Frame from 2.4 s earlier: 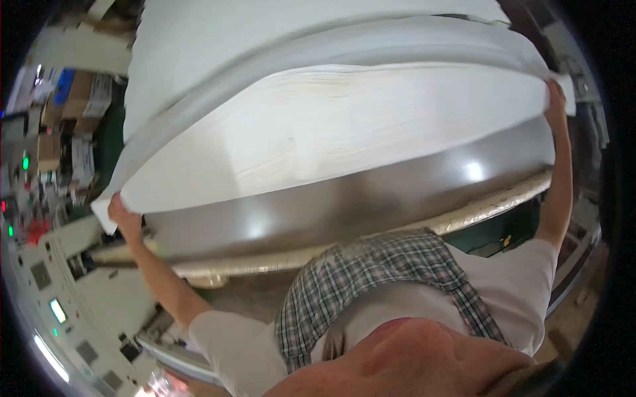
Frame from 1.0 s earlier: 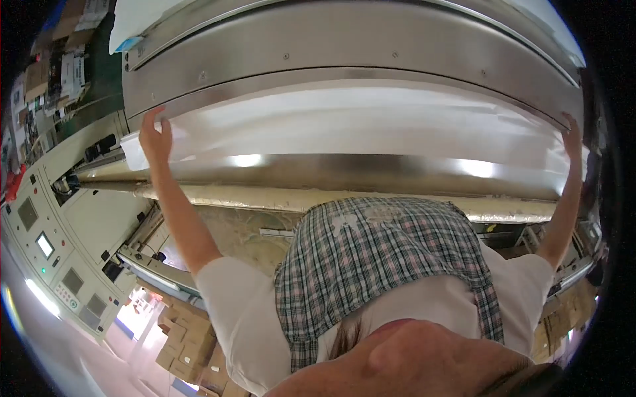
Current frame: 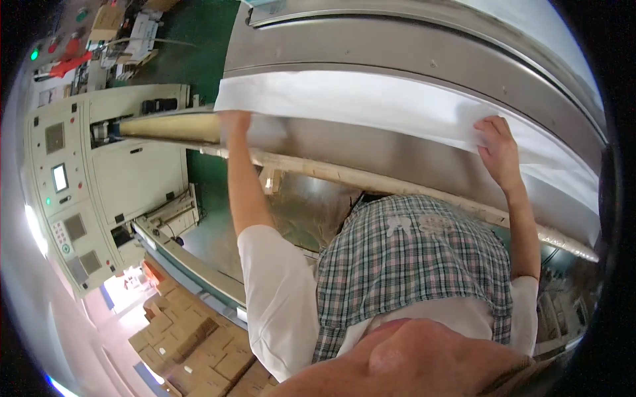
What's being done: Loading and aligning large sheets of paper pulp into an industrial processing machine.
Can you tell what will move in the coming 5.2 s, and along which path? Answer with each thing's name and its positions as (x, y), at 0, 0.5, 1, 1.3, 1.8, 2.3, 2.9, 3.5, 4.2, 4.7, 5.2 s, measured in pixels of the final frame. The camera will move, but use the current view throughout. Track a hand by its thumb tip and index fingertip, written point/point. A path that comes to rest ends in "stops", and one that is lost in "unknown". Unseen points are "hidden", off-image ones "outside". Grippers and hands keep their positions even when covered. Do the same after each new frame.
long bundle of white paper sheets: (407, 107) (420, 107) (446, 127) (461, 122) (438, 113) (535, 147) (359, 137) (197, 134) (125, 71) stops
left hand: (244, 101)/(235, 90) (330, 62)/(322, 64) (247, 98)/(244, 100) (285, 87)/(276, 84) (321, 87)/(307, 78) unknown
right hand: (489, 146)/(482, 127) (458, 130)/(455, 112) (513, 151)/(515, 133) (541, 156)/(544, 138) unknown

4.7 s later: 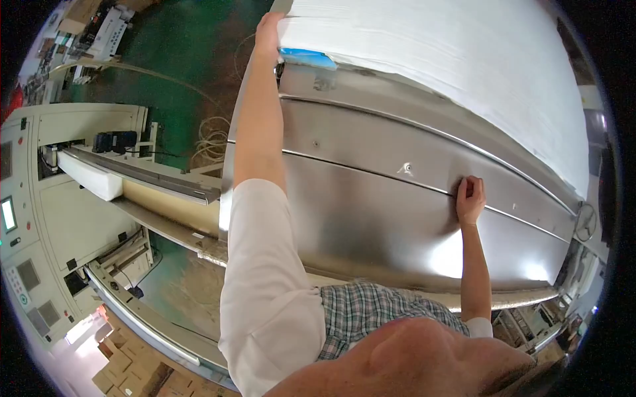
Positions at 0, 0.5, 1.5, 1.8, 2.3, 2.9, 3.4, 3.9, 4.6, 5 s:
long bundle of white paper sheets: hidden (458, 83) (450, 89) (495, 125) (514, 134) (531, 144) (524, 228) (472, 270) (473, 233) (459, 215)
left hand: (280, 16)/(284, 17) (342, 32)/(323, 29) (364, 94)/(363, 47) (328, 88)/(328, 46) (300, 76)/(315, 45) (299, 58)/(300, 29) (275, 146)/(275, 108) (264, 245)/(263, 222) (312, 177)/(317, 165) (452, 259)/(462, 252)
right hand: (466, 180)/(468, 181) (467, 180)/(469, 182) (512, 124)/(514, 116) (530, 159)/(535, 134) (565, 192)/(569, 173) (577, 193)/(583, 184) (573, 253)/(579, 243) (545, 276)/(551, 265) (558, 244)/(555, 238) (545, 225)/(547, 218)

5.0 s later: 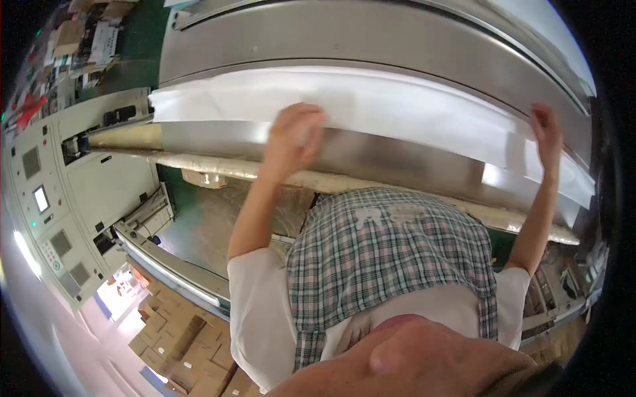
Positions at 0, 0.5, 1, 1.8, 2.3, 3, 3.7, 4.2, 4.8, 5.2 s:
long bundle of white paper sheets: (388, 104) (329, 92) (316, 89) (307, 111) (311, 114) (335, 112) (415, 120) (354, 134) (198, 141) (144, 147)
left hand: (309, 127)/(315, 115) (265, 125)/(260, 104) (221, 133)/(218, 114) (191, 73)/(197, 71) (152, 95)/(173, 88) (146, 131)/(139, 129) (237, 103)/(227, 96) (215, 132)/(200, 122) (214, 144)/(207, 135) (215, 161)/(211, 152)
right hand: (530, 114)/(531, 104) (340, 108)/(333, 95) (250, 100)/(246, 92) (209, 138)/(204, 134) (203, 130)/(196, 126) (386, 134)/(375, 115) (568, 146)/(572, 144) (538, 149)/(536, 137) (313, 129)/(321, 120) (248, 113)/(254, 108)

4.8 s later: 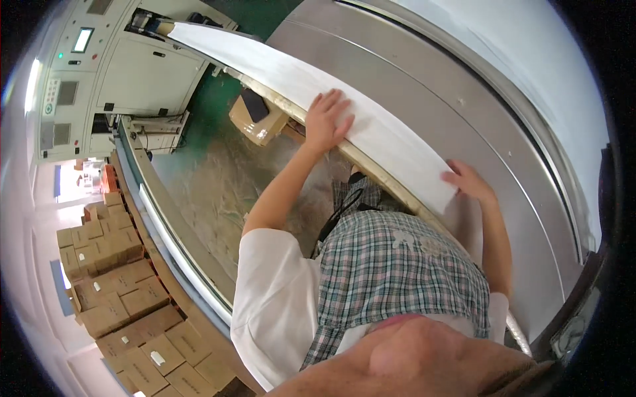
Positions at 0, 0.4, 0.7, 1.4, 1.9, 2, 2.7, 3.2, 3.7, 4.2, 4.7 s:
long bundle of white paper sheets: (313, 97) (253, 56) outside outside outside outside outside hidden hidden hidden hidden
long bundle of white paper sheets: hidden hidden hidden hidden (475, 19) (481, 20) (504, 58) (541, 107) (558, 132) (577, 140) (567, 201)
left hand: (349, 115)/(349, 100) (356, 133)/(363, 122) (350, 11)/(352, 7) outside outside outside (445, 28)/(456, 9) (403, 8)/outside outside outside outside
right hand: (445, 174)/(446, 171) (401, 116)/(403, 116) (495, 122)/(495, 126) (496, 127)/(497, 130) (496, 124)/(498, 127) (495, 126)/(497, 129) (458, 9)/(463, 9) (574, 152)/(581, 147) (587, 253)/(597, 230) unknown

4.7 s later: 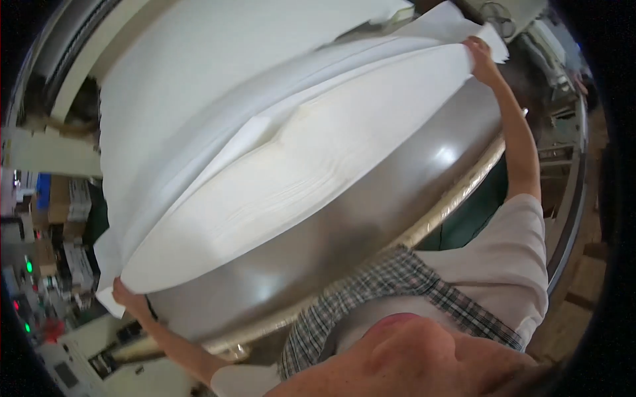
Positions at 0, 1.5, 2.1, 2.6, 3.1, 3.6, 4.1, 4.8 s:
long bundle of white paper sheets: (298, 164) (317, 238) (285, 217) (250, 227) (266, 216) (274, 212) (291, 224) (289, 235)
left hand: (133, 283)/(118, 276) (189, 309)/(188, 296) (186, 288)/(188, 279) (200, 304)/(195, 295) (155, 310)/(148, 307) (174, 271)/(173, 271) (164, 322)/(160, 319) (204, 284)/(195, 279)
right hand: (469, 60)/(463, 41) (447, 76)/(441, 71) (234, 270)/(219, 263) (209, 296)/(202, 299) (212, 286)/(206, 287) (217, 280)/(209, 279) (332, 208)/(315, 196) (429, 88)/(434, 86)

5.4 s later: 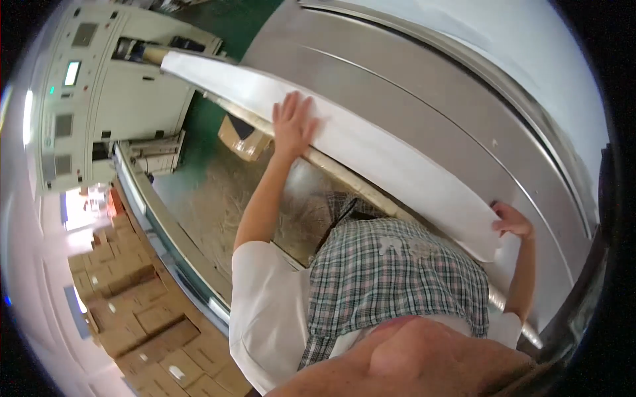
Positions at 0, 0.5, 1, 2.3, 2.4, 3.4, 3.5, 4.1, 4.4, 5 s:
long bundle of white paper sheets: (323, 127) (247, 90) (155, 24) (155, 24) (155, 24) (155, 24) (155, 24) hidden hidden hidden
long bundle of white paper sheets: hidden hidden hidden (417, 2) (418, 3) (466, 45) (484, 56) (522, 90) (521, 88) (510, 129)
left hand: (312, 119)/(308, 99) (321, 132)/(322, 111) (311, 62)/(316, 58) outside outside (353, 12)/outside (350, 12)/outside (320, 8)/outside outside (274, 5)/outside
right hand: (494, 225)/(491, 213) (362, 139)/(372, 130) (429, 87)/(432, 87) (428, 95)/(430, 95) (428, 96)/(430, 96) (502, 58)/(513, 59) (526, 88)/(537, 83) (586, 199)/(592, 177) (593, 201)/(602, 190) unknown

